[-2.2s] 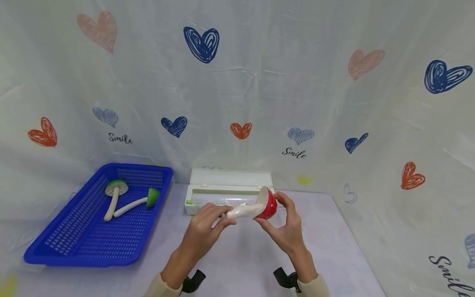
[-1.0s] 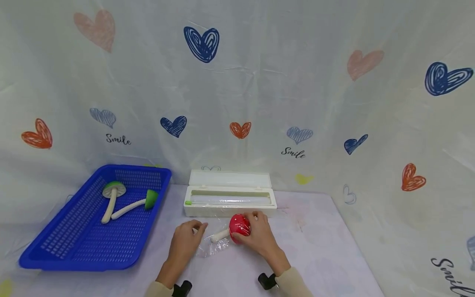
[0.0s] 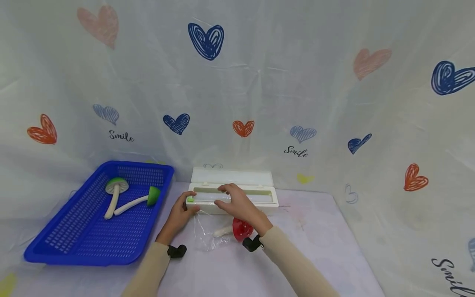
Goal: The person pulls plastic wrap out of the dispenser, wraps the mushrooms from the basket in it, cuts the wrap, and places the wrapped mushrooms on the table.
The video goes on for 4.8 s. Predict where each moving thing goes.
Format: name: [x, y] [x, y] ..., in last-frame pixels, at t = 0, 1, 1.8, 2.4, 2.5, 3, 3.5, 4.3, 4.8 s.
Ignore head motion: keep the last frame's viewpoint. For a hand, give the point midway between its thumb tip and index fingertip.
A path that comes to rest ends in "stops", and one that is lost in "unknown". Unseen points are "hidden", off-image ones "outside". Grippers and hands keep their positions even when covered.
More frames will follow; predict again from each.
green slide cutter of the dispenser: [190, 199] [189, 199] [194, 199] [201, 199] [201, 200] [208, 200] [208, 200] [226, 201] [233, 200]
right hand: [213, 198] [188, 202] [193, 201] [200, 202] [200, 203] [206, 204] [206, 203] [225, 204] [233, 204]

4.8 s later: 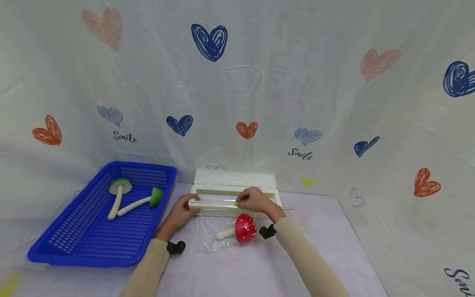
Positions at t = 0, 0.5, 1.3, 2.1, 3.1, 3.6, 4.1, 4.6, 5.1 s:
red-capped toy mushroom: [240, 230] [240, 230] [240, 230] [240, 230] [240, 230] [240, 230] [241, 229] [240, 238] [238, 244]
green slide cutter of the dispenser: [236, 203] [250, 204] [260, 204] [271, 205] [278, 206] stops
sheet of clear plastic wrap: [217, 235] [217, 235] [217, 235] [217, 235] [217, 235] [217, 235] [226, 233] [226, 236] [229, 245]
left hand: [196, 206] [196, 206] [196, 206] [196, 206] [194, 203] [193, 205] [224, 240] [222, 253] [215, 252]
right hand: [235, 207] [250, 208] [260, 208] [272, 208] [277, 208] [270, 204] [248, 229] [248, 236] [245, 235]

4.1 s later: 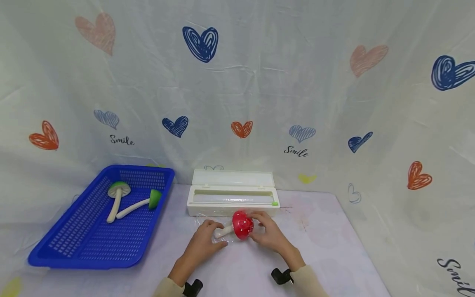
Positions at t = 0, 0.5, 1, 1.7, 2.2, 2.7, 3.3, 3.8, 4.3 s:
red-capped toy mushroom: [237, 226] [237, 236] [235, 242] [233, 234] [234, 239] [236, 235] [235, 235] [239, 237] [241, 236]
sheet of clear plastic wrap: [223, 231] [223, 233] [226, 243] [226, 237] [228, 240] [228, 237] [227, 238] [231, 241] [232, 241]
left hand: [222, 239] [221, 252] [214, 251] [213, 249] [212, 248] [211, 244] [212, 241] [215, 246] [217, 246]

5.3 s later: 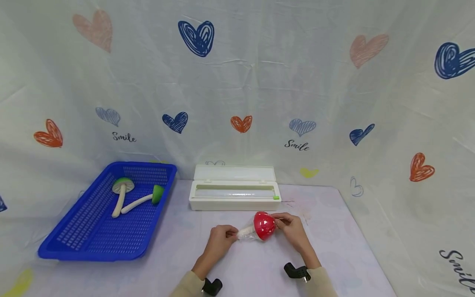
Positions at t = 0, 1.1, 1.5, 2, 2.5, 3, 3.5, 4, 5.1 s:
red-capped toy mushroom: [259, 227] [300, 207] [301, 204] [296, 200] [301, 201] stops
sheet of clear plastic wrap: [252, 232] [293, 211] [294, 209] [289, 208] [293, 207] stops
left hand: [236, 238] [282, 227] [282, 225] [254, 205] [215, 194] [213, 193] [210, 193] [205, 192] [205, 197]
right hand: [273, 221] [312, 202] [312, 199] [294, 186] [260, 193] [248, 197] [249, 194] [254, 193] [256, 195]

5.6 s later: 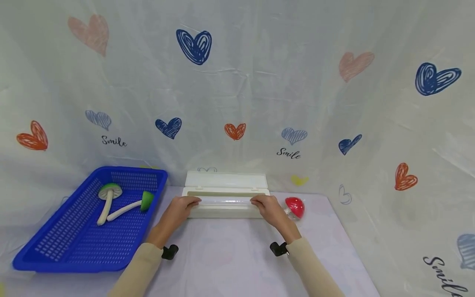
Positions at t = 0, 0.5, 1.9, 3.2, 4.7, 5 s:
sheet of clear plastic wrap: [226, 200] [226, 202] [227, 201] [230, 210] [228, 221] [226, 230]
left hand: [195, 205] [195, 207] [193, 204] [192, 215] [187, 237] [187, 250]
right hand: [249, 205] [251, 208] [256, 206] [263, 219] [263, 240] [260, 252]

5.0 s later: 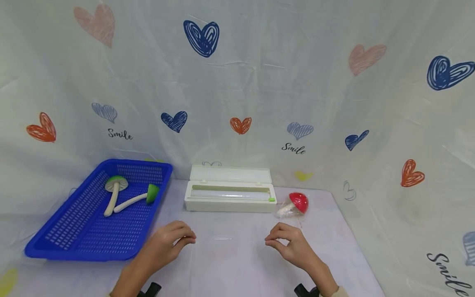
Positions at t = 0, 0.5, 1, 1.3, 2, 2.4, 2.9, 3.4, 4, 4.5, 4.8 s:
sheet of clear plastic wrap: [231, 224] [229, 233] [228, 233] [228, 234] [222, 235] stops
left hand: [193, 242] [191, 263] [190, 259] [188, 264] [185, 260] [166, 217] [143, 180] [133, 184] [130, 197] [129, 199] [125, 192]
right hand: [264, 246] [258, 261] [257, 261] [262, 247] [251, 241] stops

